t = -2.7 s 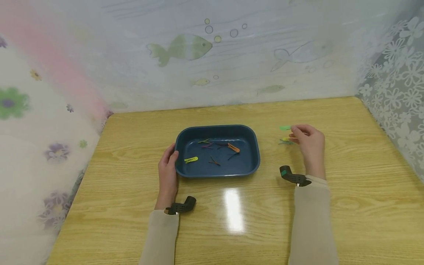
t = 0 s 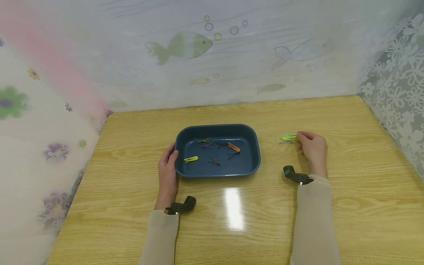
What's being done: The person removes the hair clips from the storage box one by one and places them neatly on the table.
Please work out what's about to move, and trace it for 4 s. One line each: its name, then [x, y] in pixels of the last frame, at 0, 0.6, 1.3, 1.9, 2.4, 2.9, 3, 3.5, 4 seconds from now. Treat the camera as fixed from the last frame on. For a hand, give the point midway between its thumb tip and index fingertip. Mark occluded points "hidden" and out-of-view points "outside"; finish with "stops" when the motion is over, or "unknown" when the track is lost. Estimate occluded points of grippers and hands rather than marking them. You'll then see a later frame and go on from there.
right hand: [297, 133] [300, 128] [293, 122] [272, 121] [247, 129] [226, 138] [222, 140] [210, 148] [209, 157]

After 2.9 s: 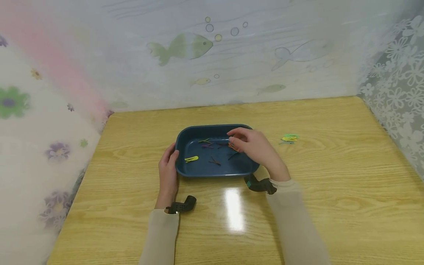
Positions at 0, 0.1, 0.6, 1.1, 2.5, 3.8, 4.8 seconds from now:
orange hair clip: [215, 161] [215, 161] [215, 161] [215, 161] [216, 156] [232, 142] [255, 136]
right hand: [226, 138] [222, 140] [210, 148] [210, 157] [213, 159] [229, 146] [251, 130]

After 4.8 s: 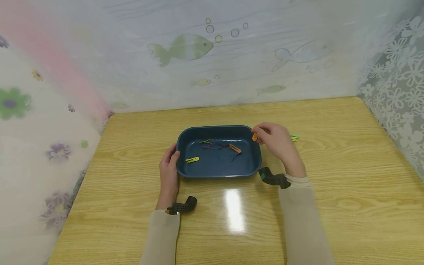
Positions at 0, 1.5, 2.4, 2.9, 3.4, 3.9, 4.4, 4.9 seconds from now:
orange hair clip: [255, 137] [279, 135] [295, 128] [299, 131] [302, 134] [301, 138] stops
right hand: [251, 130] [277, 127] [294, 127] [299, 131] [301, 133] stops

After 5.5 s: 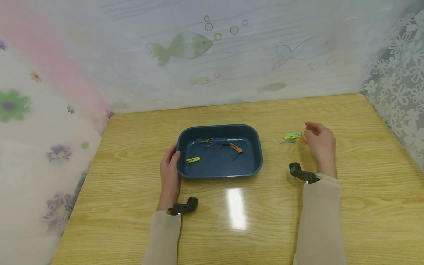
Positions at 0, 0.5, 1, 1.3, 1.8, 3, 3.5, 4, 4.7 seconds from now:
right hand: [306, 126] [290, 121] [273, 122] [259, 127] [242, 136] [229, 145] [232, 148] [231, 149] [230, 142]

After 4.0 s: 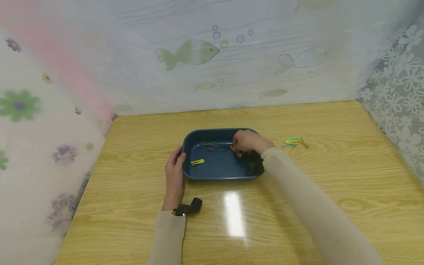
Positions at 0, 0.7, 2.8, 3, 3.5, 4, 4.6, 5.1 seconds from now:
orange hair clip: [237, 152] [234, 145] [243, 153] [244, 152] [255, 148] [271, 142] [287, 141] [295, 142]
right hand: [234, 151] [234, 145] [243, 153] [246, 153] [257, 148] [273, 142] [288, 141] [295, 143]

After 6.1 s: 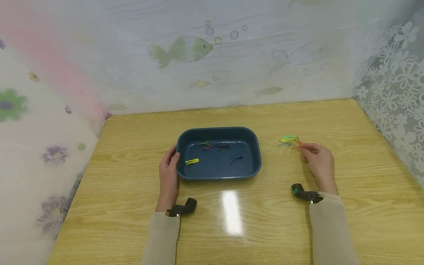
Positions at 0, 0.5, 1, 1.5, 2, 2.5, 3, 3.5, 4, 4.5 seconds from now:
right hand: [300, 147] [303, 146] [303, 145] [301, 145] [306, 141] [296, 137] [279, 139] [266, 140] [253, 144] [244, 148]

